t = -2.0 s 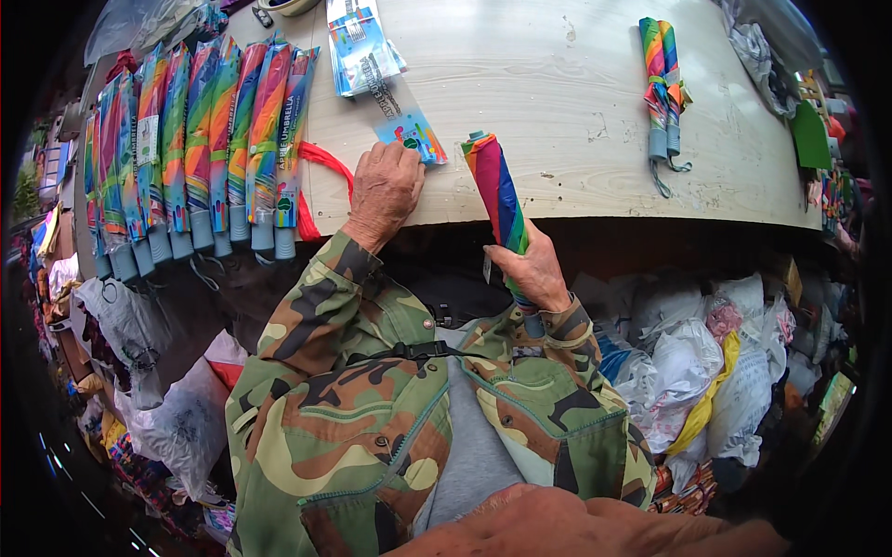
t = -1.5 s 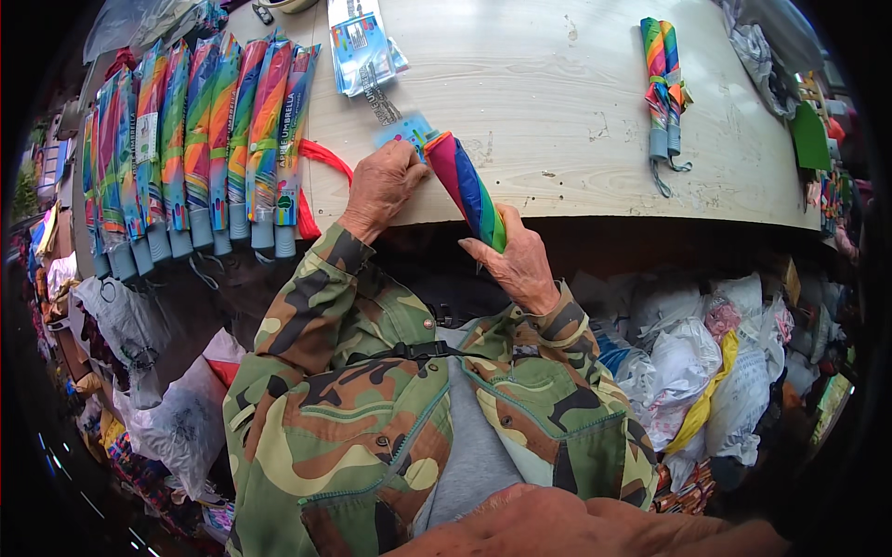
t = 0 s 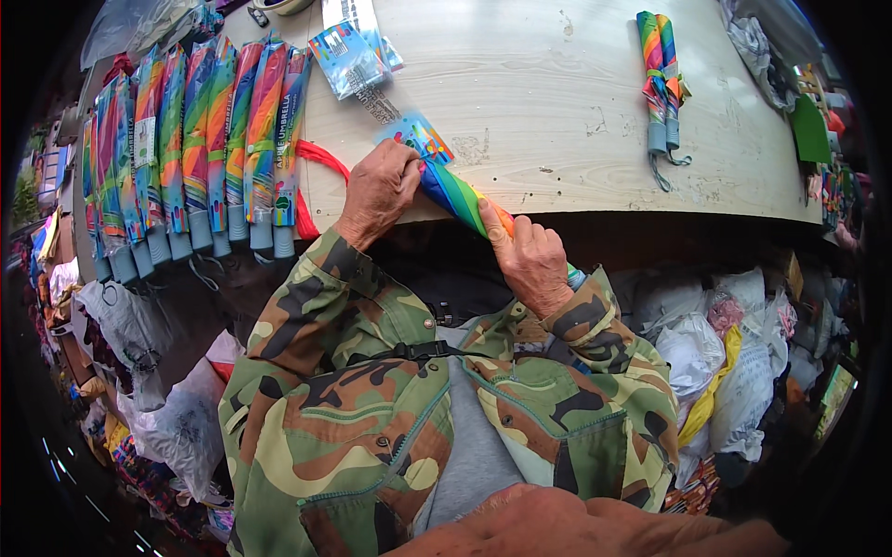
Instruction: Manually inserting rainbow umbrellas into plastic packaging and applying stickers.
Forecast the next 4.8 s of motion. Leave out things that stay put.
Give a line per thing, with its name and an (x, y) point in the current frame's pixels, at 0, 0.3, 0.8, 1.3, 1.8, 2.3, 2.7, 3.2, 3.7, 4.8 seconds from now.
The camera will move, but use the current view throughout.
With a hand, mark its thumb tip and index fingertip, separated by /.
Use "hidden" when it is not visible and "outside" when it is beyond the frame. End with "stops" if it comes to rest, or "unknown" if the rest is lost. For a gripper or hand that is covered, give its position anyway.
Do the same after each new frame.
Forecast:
folded rainbow umbrella: (481, 216) (480, 216) (458, 221) (443, 243) (456, 233) (449, 234) (476, 251) (480, 247) (477, 249) (384, 378)
clear printed plastic sleeve: (374, 102) (371, 109) (361, 94) (370, 91) (399, 81) (376, 93) (387, 117) (389, 126) (354, 131) (352, 120)
left hand: (416, 164)/(413, 164) (424, 161)/(416, 164) (399, 140)/(370, 123) (373, 147)/(418, 147) (315, 154)/(409, 120) (369, 136)/(420, 136) (379, 194)/(388, 200) (390, 249)/(379, 205) (382, 219)/(381, 214) (396, 199)/(391, 195)
right hand: (510, 235)/(486, 198) (503, 237)/(481, 198) (480, 243)/(472, 200) (454, 266)/(438, 259) (463, 252)/(449, 250) (455, 255)/(446, 254) (481, 277)/(472, 266) (481, 269)/(472, 255) (478, 275)/(469, 246) (414, 369)/(359, 370)

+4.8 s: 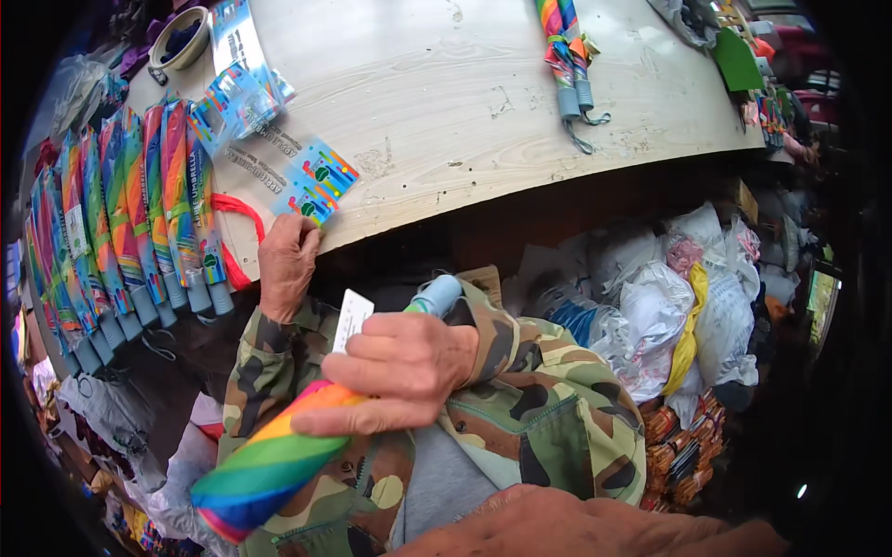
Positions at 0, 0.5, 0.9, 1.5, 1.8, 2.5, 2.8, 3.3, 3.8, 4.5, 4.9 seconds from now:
folded rainbow umbrella: (328, 415) (336, 235) (405, 252) (400, 244) (401, 247) (362, 254) (334, 287) (289, 319) (286, 334) (268, 311) (248, 223)
clear printed plastic sleeve: (255, 167) (248, 156) (248, 185) (249, 185) (252, 165) (222, 188) (203, 208) (158, 268) (162, 309) (164, 265) (195, 156)
left hand: (314, 233)/(307, 231) (317, 232)/(318, 217) (309, 226)/(308, 232) (308, 220)/(310, 229) (318, 220)/(311, 219) (267, 211)/(263, 194) (239, 253)/(271, 213) (173, 309)/(212, 248) (195, 342)/(225, 279) (185, 309)/(219, 239) (247, 209)/(252, 187)
right hand: (357, 399)/(299, 414) (362, 265)/(341, 209) (416, 273)/(403, 225) (425, 251)/(393, 225) (422, 254)/(390, 227) (391, 262)/(365, 234) (363, 298)/(354, 293) (324, 323)/(323, 320) (325, 332)/(327, 329) (293, 308)/(286, 308) (280, 225)/(289, 248)

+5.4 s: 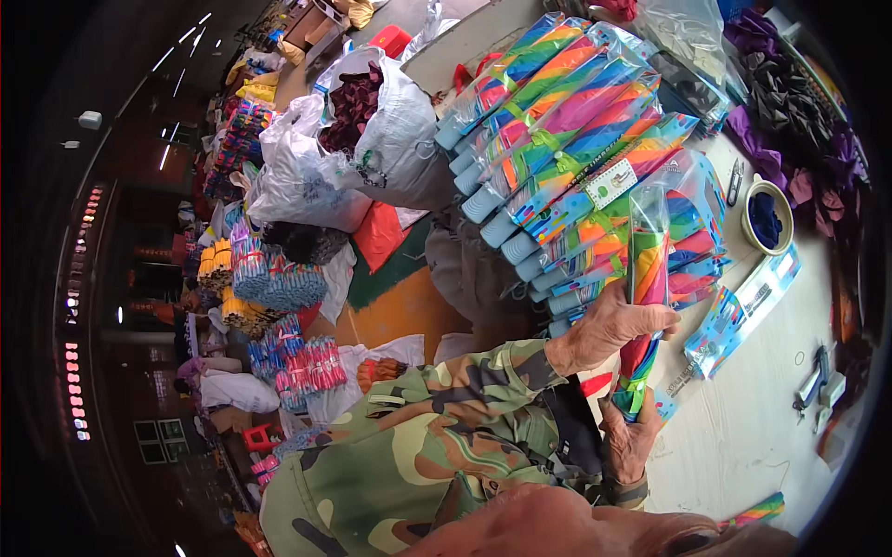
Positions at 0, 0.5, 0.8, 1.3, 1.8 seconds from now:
folded rainbow umbrella: (641, 331) (574, 306) (550, 315) (539, 306) (563, 298)
clear printed plastic sleeve: (648, 251) (558, 237) (534, 273) (516, 266) (545, 256)
left hand: (673, 318)/(670, 307) (600, 335)/(607, 328) (575, 351)/(590, 342) (563, 343)/(577, 334) (558, 317)/(587, 298)
right hand: (603, 403)/(623, 384) (575, 415)/(582, 402) (576, 409)/(581, 403) (571, 396)/(569, 396) (590, 391)/(592, 391)

